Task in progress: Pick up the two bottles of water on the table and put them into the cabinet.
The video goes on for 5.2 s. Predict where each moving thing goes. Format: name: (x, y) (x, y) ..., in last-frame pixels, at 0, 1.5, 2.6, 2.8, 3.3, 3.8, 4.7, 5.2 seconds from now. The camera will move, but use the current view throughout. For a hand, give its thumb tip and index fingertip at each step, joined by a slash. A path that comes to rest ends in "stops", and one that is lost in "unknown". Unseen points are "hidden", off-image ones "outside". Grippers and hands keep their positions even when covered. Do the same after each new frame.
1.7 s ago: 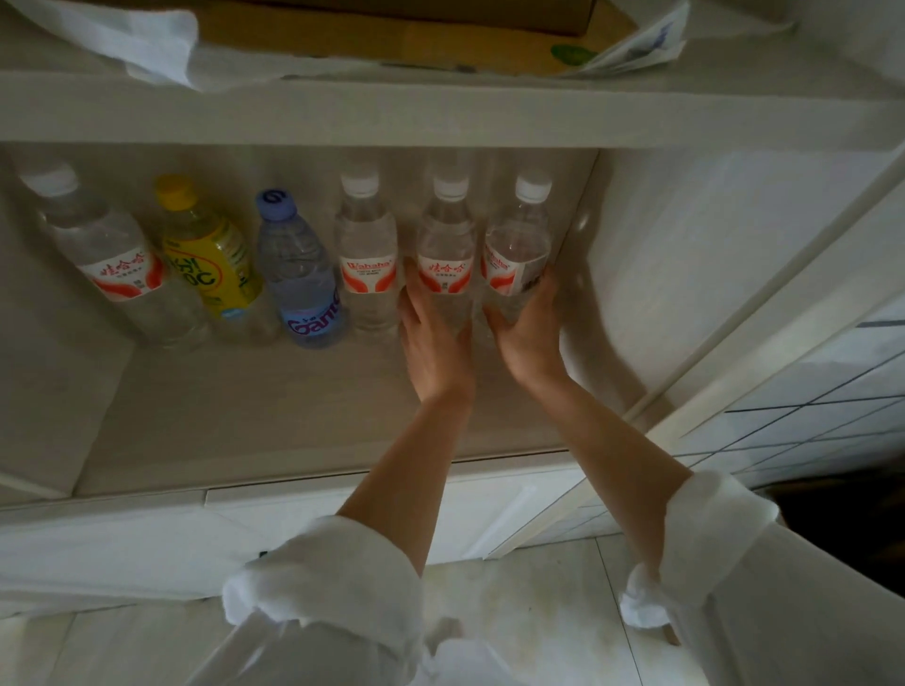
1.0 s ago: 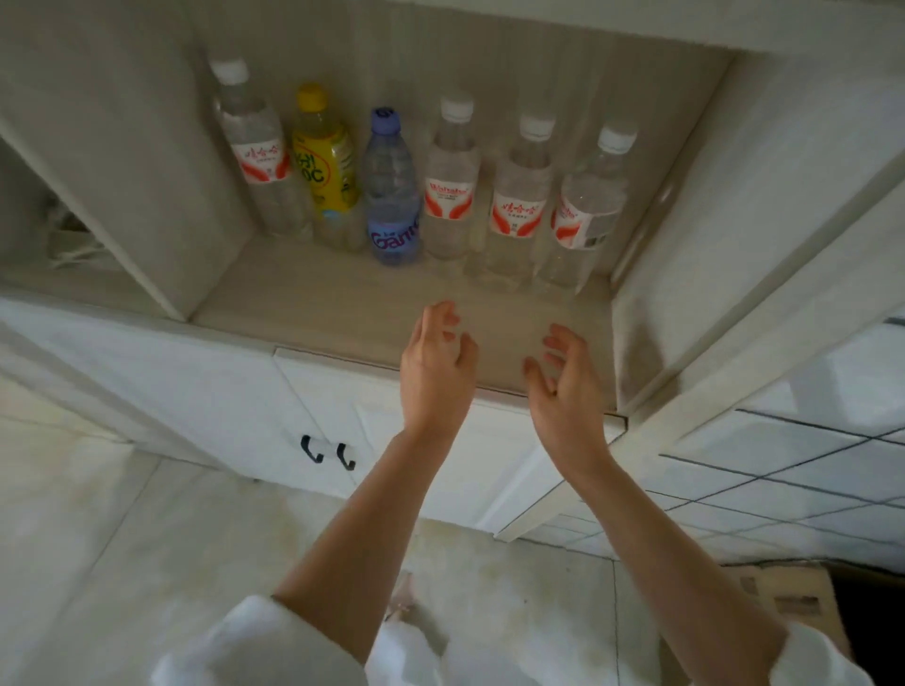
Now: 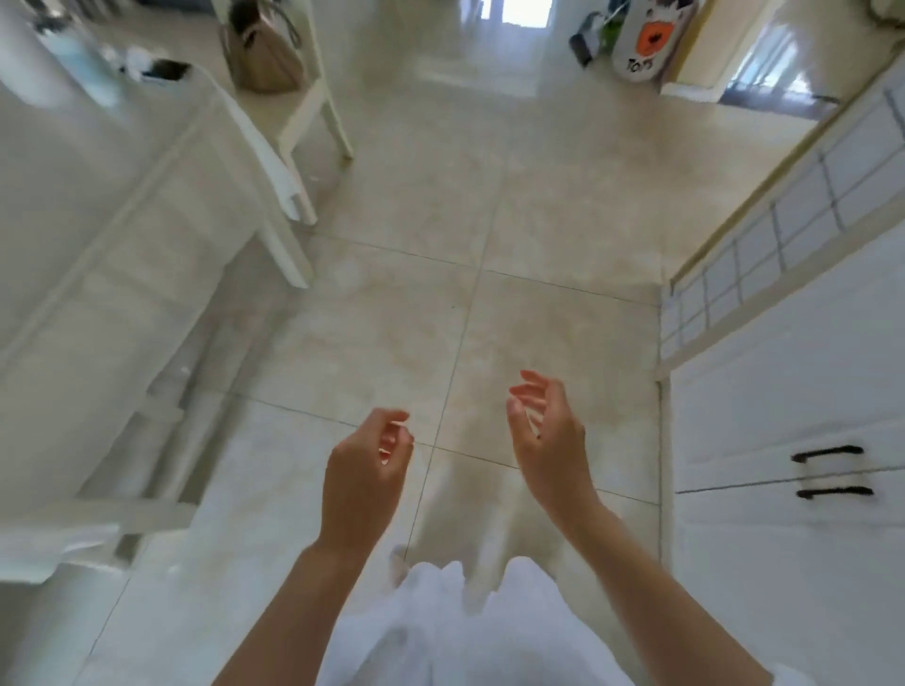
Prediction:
left hand: (402, 429)/(410, 421) outside outside outside outside outside outside outside
right hand: (516, 400)/(520, 376) outside outside outside outside outside outside (17, 339)/(76, 318)

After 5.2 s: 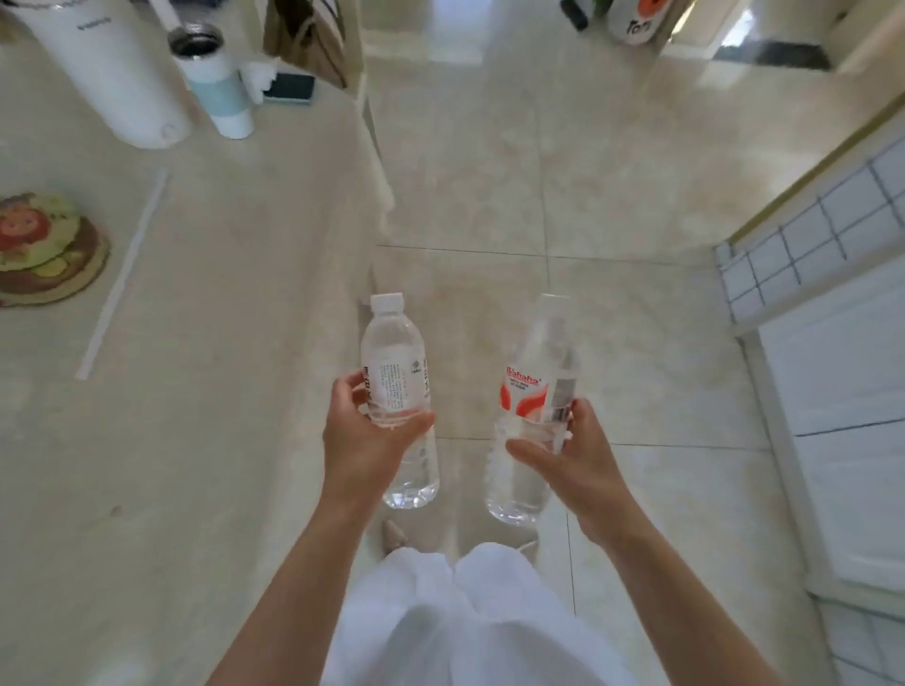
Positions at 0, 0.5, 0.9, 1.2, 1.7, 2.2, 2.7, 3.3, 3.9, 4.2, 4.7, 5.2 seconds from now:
clear water bottle with white label: (399, 402) (787, 427) outside outside outside outside outside outside outside outside outside outside
clear water bottle with red label: (532, 410) (890, 501) outside outside outside outside outside outside outside outside outside outside
left hand: (431, 416)/(377, 373) (771, 457)/(737, 387) outside outside outside outside outside outside outside outside outside outside
right hand: (508, 449)/(537, 410) (850, 512)/(878, 495) outside outside outside outside outside outside outside outside outside outside

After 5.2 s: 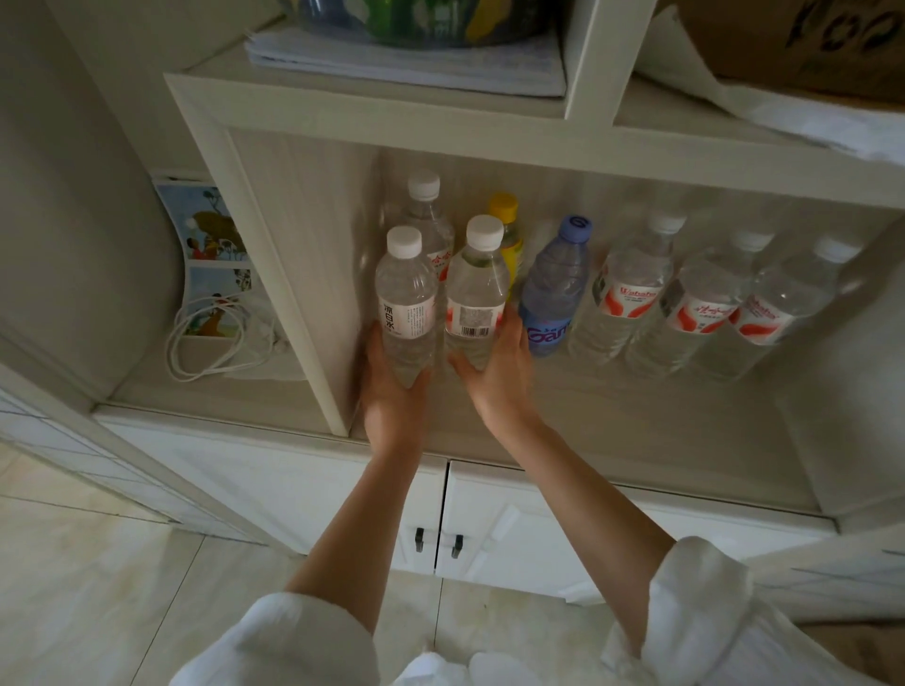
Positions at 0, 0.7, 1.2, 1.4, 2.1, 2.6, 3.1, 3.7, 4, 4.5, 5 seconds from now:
left hand: (431, 360)/(375, 325) (398, 483)/(397, 460) outside outside unknown
right hand: (449, 352)/(498, 301) (495, 472)/(497, 432) outside outside unknown

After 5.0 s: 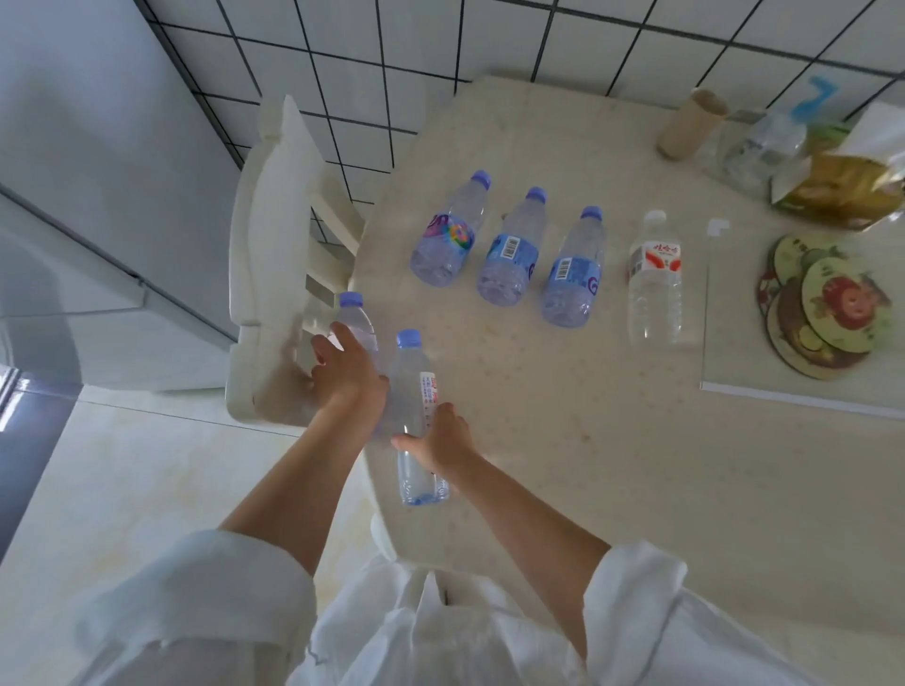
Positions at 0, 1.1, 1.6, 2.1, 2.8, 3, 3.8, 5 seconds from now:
blue-labelled water bottle: (356, 354) (452, 413) (589, 562) outside outside outside outside hidden
slim clear bottle with blue cap: (417, 419) (547, 478) outside outside outside outside hidden hidden
left hand: (379, 377)/(328, 327) (490, 446)/(454, 392) (644, 648)/(630, 560) outside outside outside unknown
right hand: (392, 435)/(432, 417) (512, 491)/(544, 488) outside outside outside outside unknown

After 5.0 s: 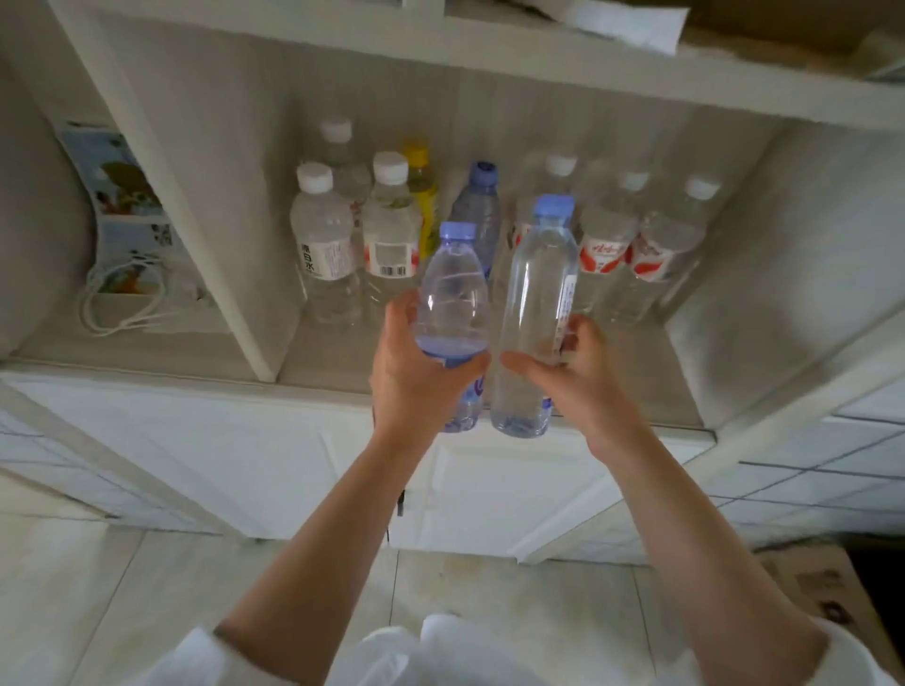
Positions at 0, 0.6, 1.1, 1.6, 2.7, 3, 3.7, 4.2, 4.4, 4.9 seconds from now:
blue-labelled water bottle: (452, 325) (442, 313) (443, 321) (455, 283) (441, 281) (441, 281) (441, 281) hidden hidden hidden
slim clear bottle with blue cap: (536, 318) (553, 286) (538, 301) (539, 270) (537, 264) (537, 264) hidden hidden hidden hidden
left hand: (491, 351)/(427, 292) (496, 331)/(441, 276) (488, 352)/(439, 274) (487, 317)/(436, 251) (445, 352)/(437, 293) (417, 400)/(421, 375) outside unknown
right hand: (501, 358)/(534, 333) (508, 340)/(543, 304) (514, 359)/(540, 319) (508, 322)/(547, 281) (532, 321)/(548, 310) (527, 363)/(531, 341) outside outside unknown

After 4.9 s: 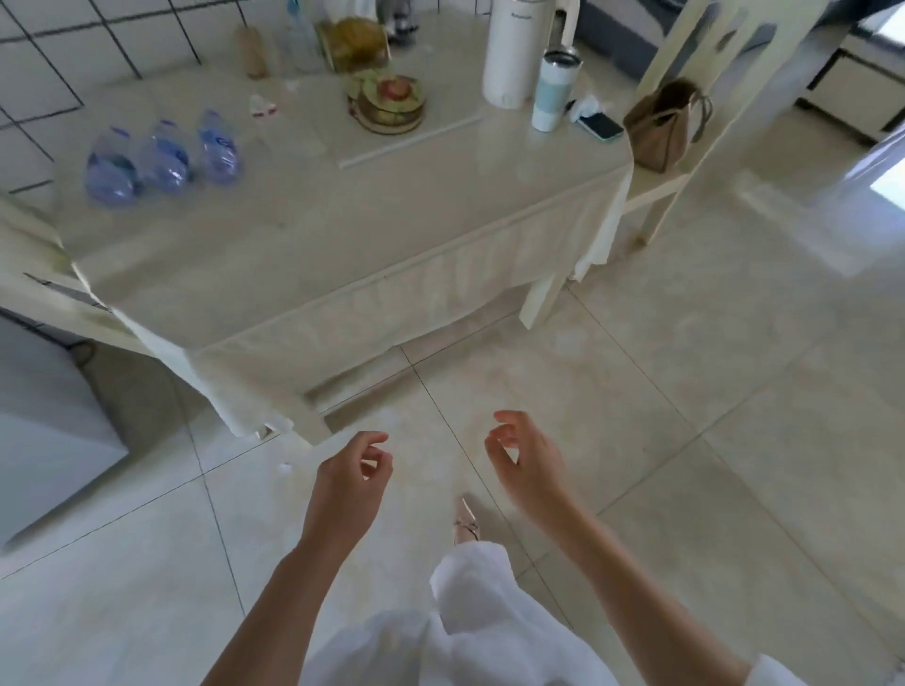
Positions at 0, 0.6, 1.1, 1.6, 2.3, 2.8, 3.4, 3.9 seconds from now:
blue-labelled water bottle: (218, 149) (218, 149) (218, 149) (219, 145) (227, 167) (246, 185) (266, 195) (357, 214)
clear water bottle with red label: (269, 122) (269, 122) (269, 122) (269, 122) (270, 126) (277, 128) (312, 150) (413, 199)
left hand: (384, 453)/(389, 440) (306, 281)/(309, 274) (225, 174)/(227, 168) (211, 127)/(197, 126) (234, 144)/(201, 139) (252, 148)/(224, 158) (273, 162)/(245, 158) (362, 204)/(346, 183)
right hand: (489, 439)/(493, 418) (378, 236)/(382, 229) (287, 138)/(294, 136) (263, 107)/(285, 110) (251, 132)/(282, 132) (266, 130)/(275, 139) (298, 167)/(322, 153) (392, 212)/(419, 204)

